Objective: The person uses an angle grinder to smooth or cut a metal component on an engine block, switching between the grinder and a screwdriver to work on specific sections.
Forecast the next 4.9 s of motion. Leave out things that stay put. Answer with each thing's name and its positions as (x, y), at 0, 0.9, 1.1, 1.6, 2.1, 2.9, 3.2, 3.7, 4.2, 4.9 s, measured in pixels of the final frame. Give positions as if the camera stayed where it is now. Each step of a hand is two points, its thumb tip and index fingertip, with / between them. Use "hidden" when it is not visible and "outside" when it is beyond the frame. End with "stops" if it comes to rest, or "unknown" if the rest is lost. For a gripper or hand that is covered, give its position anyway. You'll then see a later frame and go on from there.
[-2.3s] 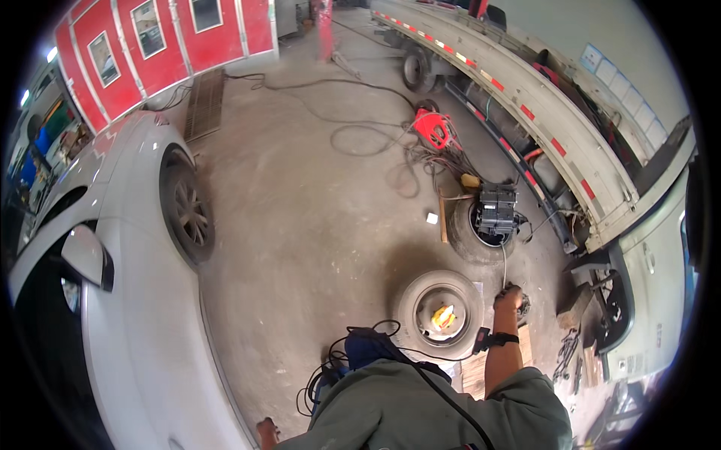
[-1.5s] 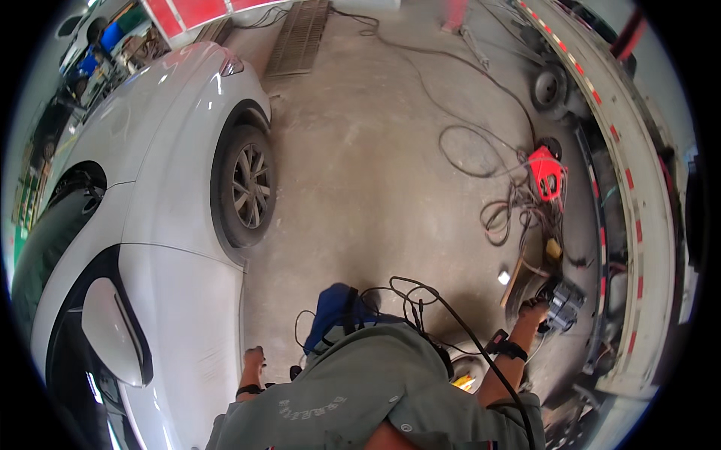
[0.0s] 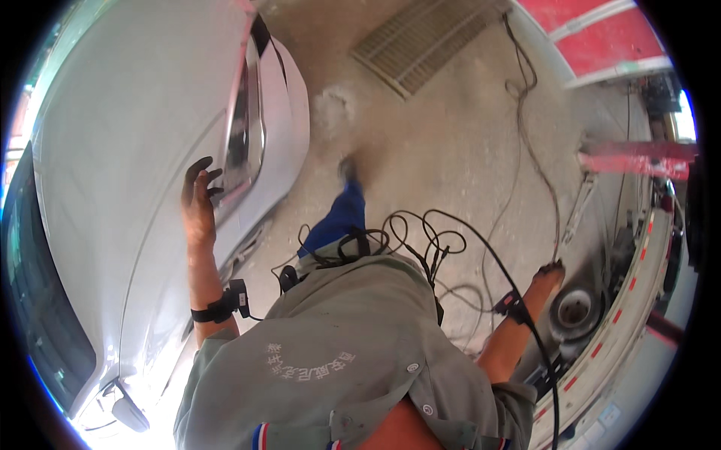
left hand: (200, 171)/(208, 158) outside outside outside (156, 0)/(162, 3) outside outside outside outside outside
right hand: (560, 263)/(559, 262) (534, 52)/(531, 57) outside outside outside outside outside outside outside outside

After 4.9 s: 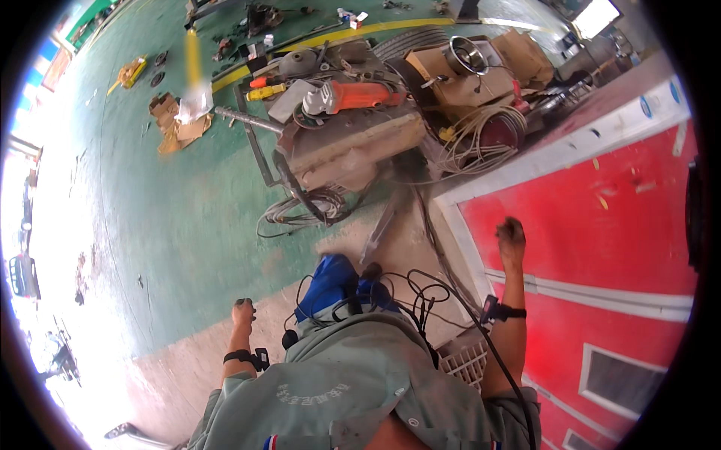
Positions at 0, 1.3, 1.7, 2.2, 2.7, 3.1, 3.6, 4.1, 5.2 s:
orange angle grinder: (351, 97) (418, 73) (483, 159) (515, 264) (380, 317) (318, 287) (228, 250) (198, 180) (210, 149)
left hand: (248, 301)/(248, 301) (242, 285)/(244, 285) (247, 255)/(247, 252) (424, 265)/(433, 230) (240, 314)/(235, 309) (118, 329)/(122, 333) (98, 261)/(101, 262) (89, 247)/(89, 250) (176, 77)/(191, 74)
right hand: (497, 225)/(503, 218) (417, 66)/(424, 55) (519, 152)/(500, 114) (562, 267)/(547, 213) (424, 330)/(435, 269) (313, 279)/(330, 256) (226, 253)/(233, 217) (199, 187)/(218, 156) (199, 144)/(238, 135)

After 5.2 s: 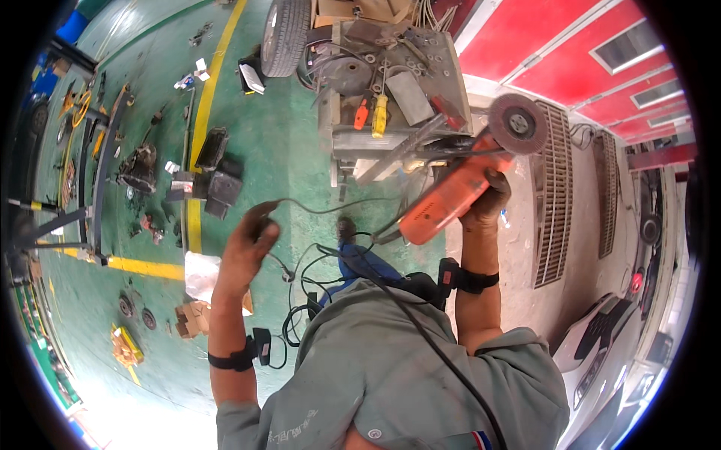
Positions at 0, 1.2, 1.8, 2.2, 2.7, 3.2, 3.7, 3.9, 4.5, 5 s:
orange angle grinder: (464, 183) (224, 109) (224, 103) (218, 95) (207, 65) (346, 118) (381, 100) (389, 102) (393, 102) (387, 101)
yellow-labelled cutting disc: hidden hidden (411, 83) (418, 127) (460, 192) (456, 183) (457, 177) (462, 149) (458, 142) (449, 138)
left hand: (277, 228)/(272, 208) (214, 121)/(231, 124) (212, 115)/(230, 119) (204, 106)/(230, 107) (203, 102)/(215, 76) (314, 131)/(335, 96) (359, 95)/(392, 86) (366, 98)/(398, 90) (393, 108)/(406, 98) (374, 115)/(397, 115)
right hand: (492, 173)/(479, 138) (412, 103)/(430, 81) (418, 92)/(412, 92) (433, 128)/(429, 128) (472, 199)/(467, 190) (463, 197)/(459, 187) (432, 164)/(448, 174) (408, 127)/(450, 144) (405, 130)/(439, 141) (426, 114)/(435, 129)

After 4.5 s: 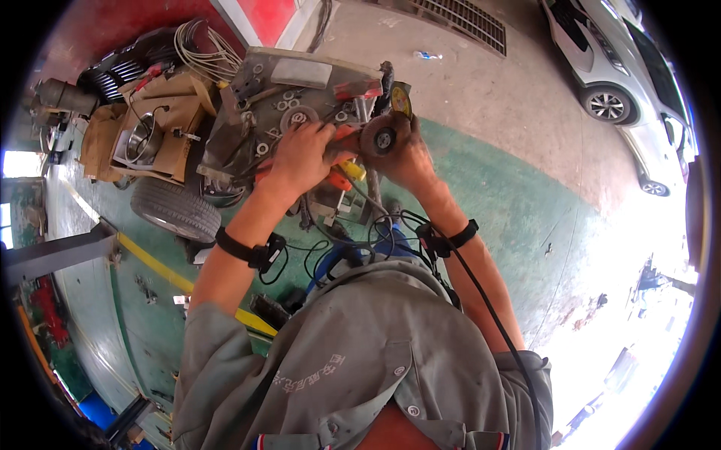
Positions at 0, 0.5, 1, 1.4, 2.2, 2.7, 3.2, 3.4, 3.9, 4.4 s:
yellow-labelled cutting disc: (401, 101) (389, 105) (393, 95) (398, 102) (406, 117) (420, 127) (416, 116) (414, 116) (411, 117) (409, 119)
left hand: (341, 153)/(333, 134) (341, 176)/(352, 153) (364, 133)/(360, 118) (343, 93)/(329, 93) (357, 156)/(339, 125) (355, 142)/(351, 114) (357, 148)/(355, 116) (357, 147)/(356, 113) (362, 139)/(352, 110) (368, 133)/(354, 112)
right hand: (367, 148)/(390, 119) (357, 119)/(370, 113) (379, 106)/(378, 104) (373, 113)/(376, 122) (393, 130)/(392, 122) (393, 131)/(394, 129) (363, 150)/(399, 128) (364, 152)/(399, 127) (368, 141)/(396, 118) (376, 121)/(387, 122)

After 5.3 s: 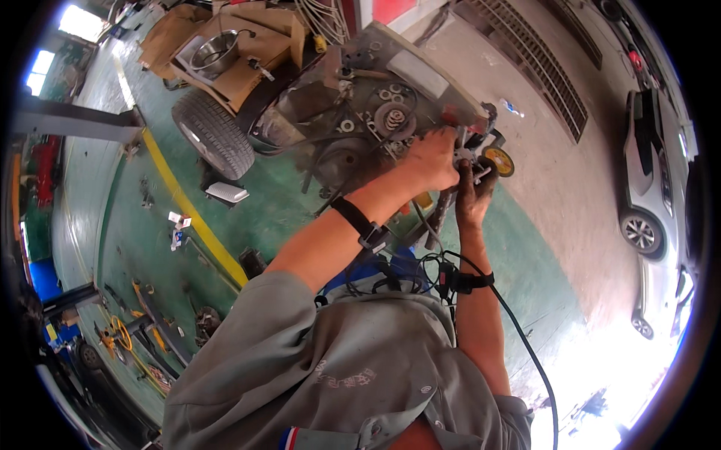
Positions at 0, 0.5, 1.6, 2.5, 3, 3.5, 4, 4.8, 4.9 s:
orange angle grinder: (430, 169) (433, 169) (431, 164) (437, 166) (422, 165) (415, 174) (415, 172) (432, 180) (431, 180)
yellow-labelled cutting disc: (498, 162) (497, 162) hidden (498, 157) (499, 118) (433, 109) stops
left hand: (449, 169)/(451, 139) (450, 168)/(451, 142) (456, 170)/(455, 138) (460, 171)/(459, 133) (454, 172)/(454, 140) (447, 173)/(443, 143) (439, 174)/(443, 144) (458, 197)/(462, 157) (459, 197)/(462, 157)
right hand: (465, 161)/(479, 160) (466, 160)/(482, 159) (490, 156)/(480, 157) (477, 165)/(483, 159) (492, 130)/(493, 124) (462, 168)/(486, 160) (448, 178)/(473, 168) (463, 194)/(482, 179) (463, 193)/(483, 179)

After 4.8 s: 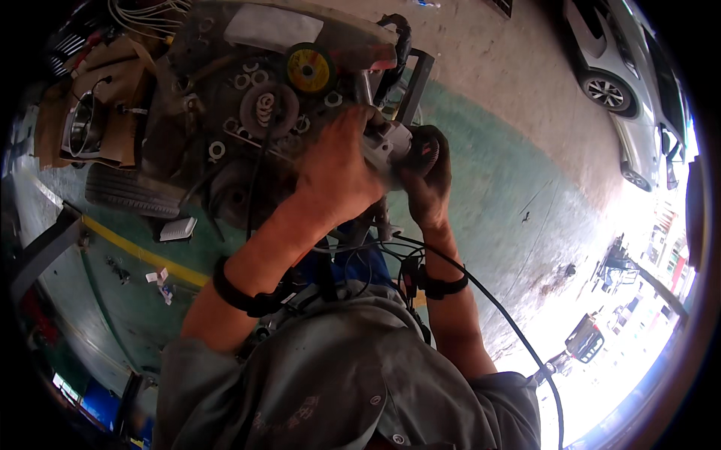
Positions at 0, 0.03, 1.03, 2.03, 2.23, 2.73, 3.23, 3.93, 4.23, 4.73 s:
orange angle grinder: (349, 166) (349, 166) (359, 176) (368, 219) (354, 220) (264, 234) (197, 181) (236, 178) stops
yellow-handled screwdriver: (341, 214) (341, 214) (341, 214) (341, 214) (341, 214) (330, 193) (321, 175) (419, 252) (406, 259) (396, 252)
left hand: (394, 173)/(378, 119) (394, 173)/(379, 119) (374, 192)/(355, 133) (403, 233)/(435, 180) (393, 230)/(416, 176) (306, 235)/(280, 191) (223, 198)/(173, 160) (276, 168)/(264, 112) stops
right hand: (399, 168)/(418, 128) (399, 168)/(419, 128) (422, 165)/(437, 116) (455, 198)/(452, 179) (452, 201)/(444, 182) (408, 202)/(419, 177) (329, 178)/(338, 150) (426, 245)/(432, 234) (413, 248)/(419, 237) (404, 247)/(410, 238)

